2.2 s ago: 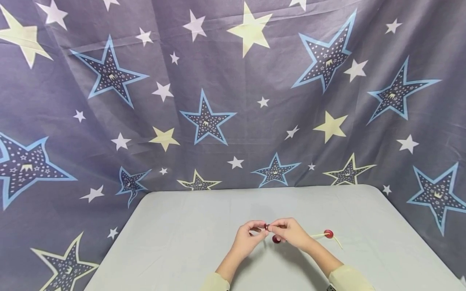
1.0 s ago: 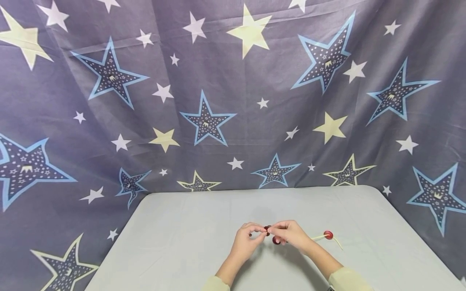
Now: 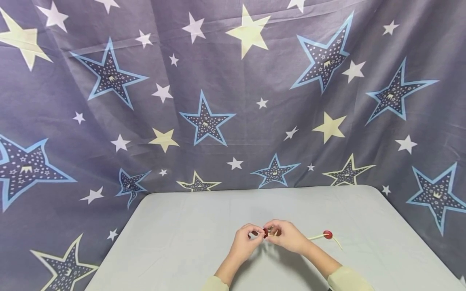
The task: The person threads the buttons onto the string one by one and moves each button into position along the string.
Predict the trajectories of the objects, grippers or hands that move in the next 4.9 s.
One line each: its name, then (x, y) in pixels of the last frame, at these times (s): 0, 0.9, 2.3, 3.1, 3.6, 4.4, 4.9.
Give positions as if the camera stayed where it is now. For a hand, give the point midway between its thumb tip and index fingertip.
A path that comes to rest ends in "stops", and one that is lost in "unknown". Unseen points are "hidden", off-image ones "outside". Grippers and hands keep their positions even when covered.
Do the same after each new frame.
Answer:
dark red button: (266, 233) (268, 235) (281, 234) (287, 235) (293, 236) (303, 237) (309, 237)
pale yellow string: (312, 238) (314, 236) (273, 234) (278, 235) (285, 236) (296, 237) (301, 238)
right hand: (260, 233) (263, 235) (276, 234) (283, 234) (288, 235) (298, 237) (303, 238)

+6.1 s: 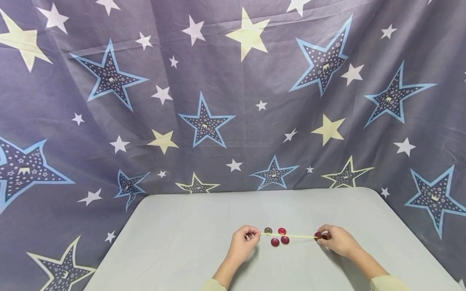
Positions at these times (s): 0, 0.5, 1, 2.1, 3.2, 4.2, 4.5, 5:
pale yellow string: (301, 236) (301, 236) (301, 237) (301, 239) (288, 240) (313, 239) (312, 239) (283, 236)
right hand: (312, 236) (315, 238) (313, 238) (303, 228) (279, 230) (265, 235) stops

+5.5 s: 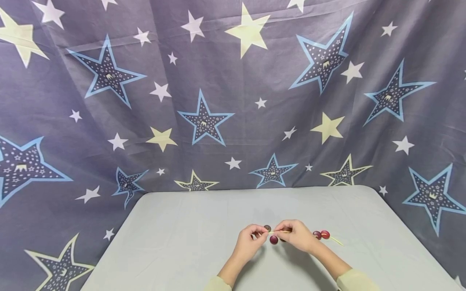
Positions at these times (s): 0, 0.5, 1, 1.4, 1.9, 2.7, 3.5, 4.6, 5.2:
dark red button: (274, 239) (274, 239) (274, 239) (273, 239) (272, 239) (268, 236) (267, 234) stops
left hand: (262, 232) (263, 236) (268, 240) (270, 240) (269, 240) (265, 237) (264, 234) (262, 227) (262, 230)

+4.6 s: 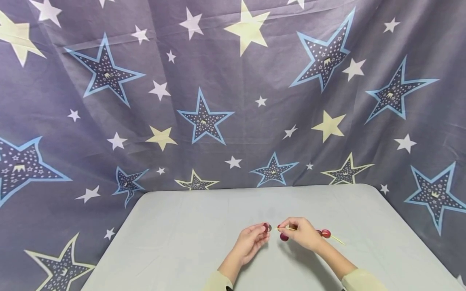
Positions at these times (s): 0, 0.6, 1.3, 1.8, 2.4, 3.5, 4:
pale yellow string: (291, 230) (289, 230) (286, 230) (286, 229) (285, 230) (313, 237) (314, 236)

